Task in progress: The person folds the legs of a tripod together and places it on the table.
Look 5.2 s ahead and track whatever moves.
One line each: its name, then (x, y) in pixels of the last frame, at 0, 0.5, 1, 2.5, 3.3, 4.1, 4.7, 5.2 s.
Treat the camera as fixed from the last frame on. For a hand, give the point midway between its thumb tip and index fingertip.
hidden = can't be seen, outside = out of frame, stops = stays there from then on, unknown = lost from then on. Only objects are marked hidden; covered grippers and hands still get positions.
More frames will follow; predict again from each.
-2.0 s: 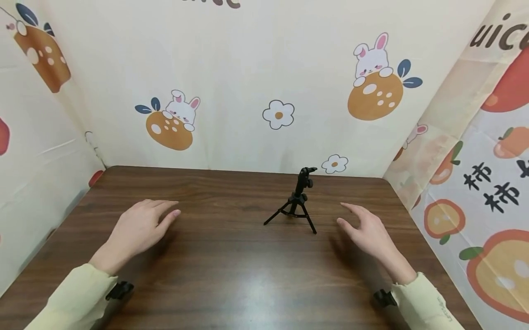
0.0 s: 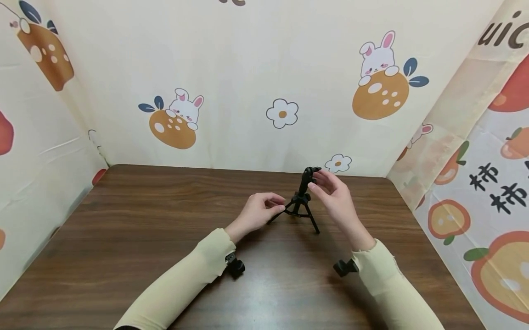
left hand: (285, 206) (290, 210) (290, 210) (293, 209) stops
right hand: (313, 177) (309, 169) (312, 167) (315, 169) (313, 201) (299, 222) stops

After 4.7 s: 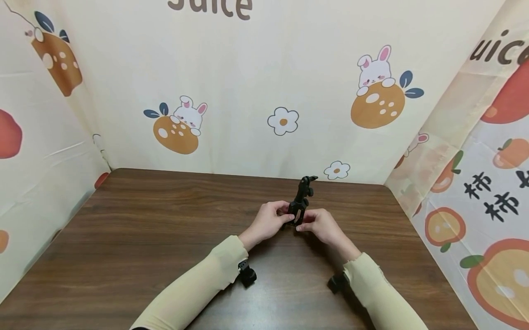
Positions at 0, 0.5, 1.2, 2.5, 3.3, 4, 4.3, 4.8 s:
right hand: (297, 227) (297, 224) (296, 221) (296, 217) (301, 220) (298, 224) (297, 226) (294, 227)

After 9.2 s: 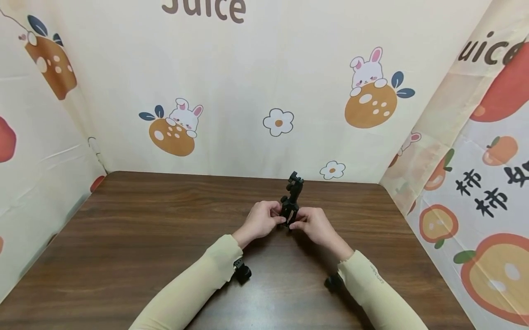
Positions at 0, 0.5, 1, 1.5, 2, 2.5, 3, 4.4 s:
black mini tripod: (291, 202) (290, 202) (289, 202) (290, 202) (290, 202) (291, 201) (280, 204) (259, 214)
left hand: (285, 218) (285, 220) (284, 221) (281, 225) (280, 225) (271, 218) (252, 208) (232, 210)
right hand: (291, 226) (289, 222) (286, 222) (294, 204) (301, 187) (310, 187) (310, 196) (284, 214)

